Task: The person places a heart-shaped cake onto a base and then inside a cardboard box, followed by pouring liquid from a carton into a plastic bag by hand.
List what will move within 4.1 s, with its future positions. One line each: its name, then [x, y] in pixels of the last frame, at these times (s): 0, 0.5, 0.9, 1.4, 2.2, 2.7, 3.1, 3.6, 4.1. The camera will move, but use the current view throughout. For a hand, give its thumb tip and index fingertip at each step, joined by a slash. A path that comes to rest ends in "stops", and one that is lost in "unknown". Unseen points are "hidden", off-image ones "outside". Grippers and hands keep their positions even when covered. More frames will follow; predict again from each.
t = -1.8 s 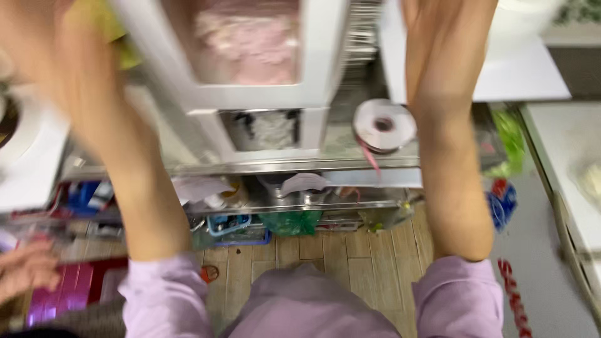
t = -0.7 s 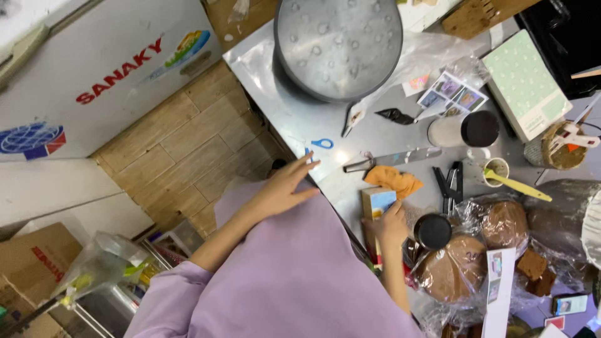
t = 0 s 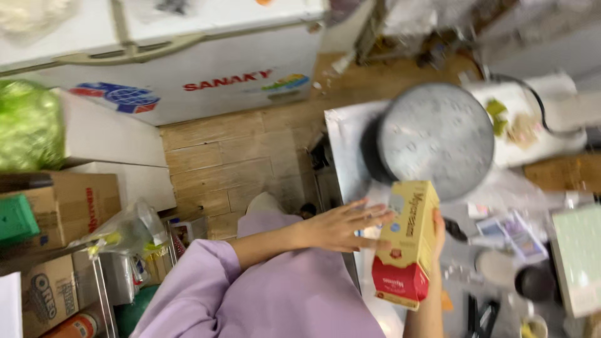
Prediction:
red and gold cream carton: [406, 244] [239, 68] outside outside outside stops
clear bag of dark chocolate pieces: [171, 8] [171, 8] [171, 8] [171, 8] outside outside outside outside outside
left hand: [364, 251]/[393, 243] [255, 92]/[232, 61] outside outside outside outside outside outside outside
right hand: [437, 215]/[407, 202] [278, 94]/[278, 82] outside outside outside outside outside outside outside

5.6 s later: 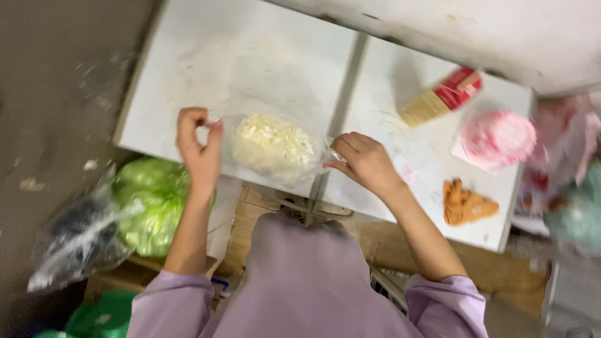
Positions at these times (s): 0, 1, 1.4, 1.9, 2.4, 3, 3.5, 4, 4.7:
clear bag of white chocolate shavings: [272, 146] [408, 286] [419, 312] [437, 330] [439, 328] [443, 275] [367, 241] [172, 172] [114, 215]
left hand: [216, 124]/[209, 121] [378, 290]/[402, 261] [413, 301]/[411, 299] [422, 305]/[426, 301] [416, 296]/[408, 296] [421, 251]/[413, 250] [347, 238]/[331, 203] [169, 201]/[153, 197] [125, 232]/[99, 249]
right hand: [326, 165]/[337, 151] [413, 282]/[399, 267] [428, 303]/[431, 282] [434, 329]/[449, 327] [435, 317]/[444, 332] [433, 289]/[443, 285] [385, 240]/[378, 233] [330, 215]/[327, 199] [287, 219]/[281, 216]

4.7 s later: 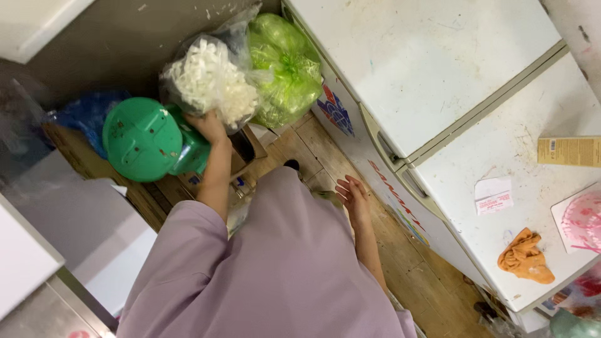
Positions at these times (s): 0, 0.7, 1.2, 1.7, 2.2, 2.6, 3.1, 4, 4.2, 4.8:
clear bag of white chocolate shavings: [212, 82] [167, 90] hidden hidden hidden hidden hidden hidden hidden hidden
translucent plastic piping bag: hidden hidden hidden hidden hidden hidden [595, 259] [476, 285] [478, 276] [414, 293]
left hand: [209, 103]/[179, 104] [265, 117]/[258, 86] [409, 196]/[434, 188] [509, 247]/[523, 248] [529, 229]/[531, 223] [530, 225]/[525, 222] outside [484, 254]/[473, 258] [500, 256]/[489, 259] [418, 269]/[427, 267]
right hand: [352, 181]/[346, 176] [364, 218]/[359, 211] [393, 244]/[390, 237] [410, 277]/[407, 270] [441, 312]/[436, 303] [464, 317]/[459, 307] [465, 303]/[460, 294] [505, 307]/[496, 300] [497, 309]/[479, 308] [443, 334]/outside

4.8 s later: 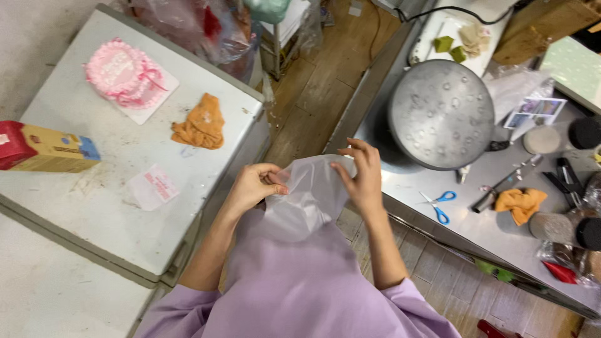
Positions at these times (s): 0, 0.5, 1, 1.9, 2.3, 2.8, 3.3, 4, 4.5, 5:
translucent plastic piping bag: [305, 195] [347, 205] [343, 249] [345, 263] [373, 287] [381, 302] [382, 277] [374, 224] [404, 249] [414, 250]
left hand: [285, 189]/[283, 175] [353, 223]/[339, 221] [310, 225]/[307, 221] [313, 242]/[324, 236] [362, 281]/[365, 268] [342, 270]/[365, 266] [385, 285]/[348, 223] [388, 278]/[414, 248] [402, 284]/[427, 267] [427, 287]/[440, 269]
right hand: [333, 165]/[343, 153] [357, 209]/[351, 208] [359, 246]/[360, 237] [365, 235]/[355, 236] [404, 244]/[392, 256] [409, 289]/[382, 281] [408, 251]/[376, 230] [368, 222]/[360, 203] [410, 237]/[385, 215] [387, 231]/[375, 200]

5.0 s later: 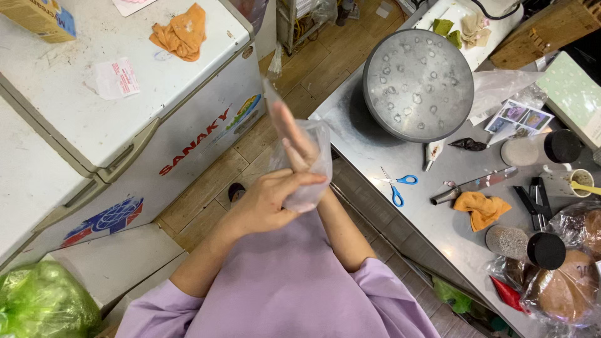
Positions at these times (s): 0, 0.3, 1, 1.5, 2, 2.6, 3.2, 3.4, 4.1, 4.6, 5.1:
red and gold cream carton: [42, 19] [42, 19] [42, 19] [42, 19] [42, 19] [42, 19] [42, 19] [42, 19] outside outside outside
translucent plastic piping bag: [302, 161] [286, 160] [294, 194] [280, 208] [263, 194] [140, 173] [110, 109] [75, 106] outside stops
left hand: [305, 202]/[317, 179] [269, 142]/[236, 116] [229, 173]/[242, 170] [296, 240]/[314, 205] [283, 218]/[291, 189] [180, 168]/[166, 152] [131, 91]/[123, 91] [101, 86]/[78, 84] [69, 42]/[35, 31] [93, 19]/outside [90, 15]/outside
right hand: [283, 139]/[280, 106] [289, 162]/[287, 134] [325, 220]/[303, 209] [292, 236]/[284, 227] [280, 220]/[270, 218] [149, 175]/[111, 147] [135, 150]/[119, 158] [77, 55]/[49, 41] [82, 6]/outside [86, 15]/outside [96, 14]/outside

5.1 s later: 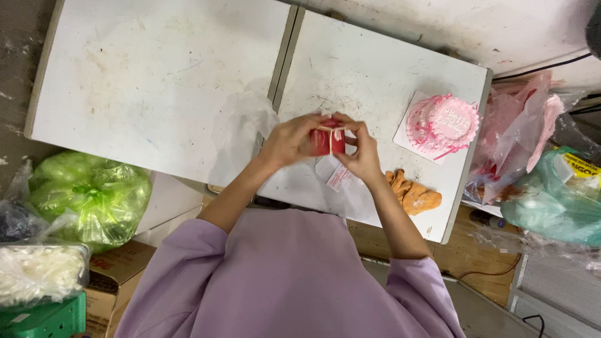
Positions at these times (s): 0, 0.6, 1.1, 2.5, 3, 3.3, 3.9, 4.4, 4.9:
red and gold cream carton: [327, 139] [329, 148] [339, 146] [313, 152] [316, 150] [313, 149] [320, 156] [318, 150] [319, 155]
left hand: [323, 145]/[323, 118] [333, 159]/[334, 121] [336, 159]/[335, 129] [304, 145]/[311, 149] [309, 172]/[308, 160] [301, 165]/[308, 156] [309, 151]/[314, 149] [287, 158]/[301, 143] [323, 168]/[318, 136]
right hand: [327, 149]/[341, 126] [327, 152]/[340, 131] [330, 153]/[337, 137] [339, 151]/[340, 150] [332, 148]/[328, 138] [316, 159]/[323, 139] [322, 155]/[323, 141] [331, 143]/[329, 134] [337, 154]/[339, 139]

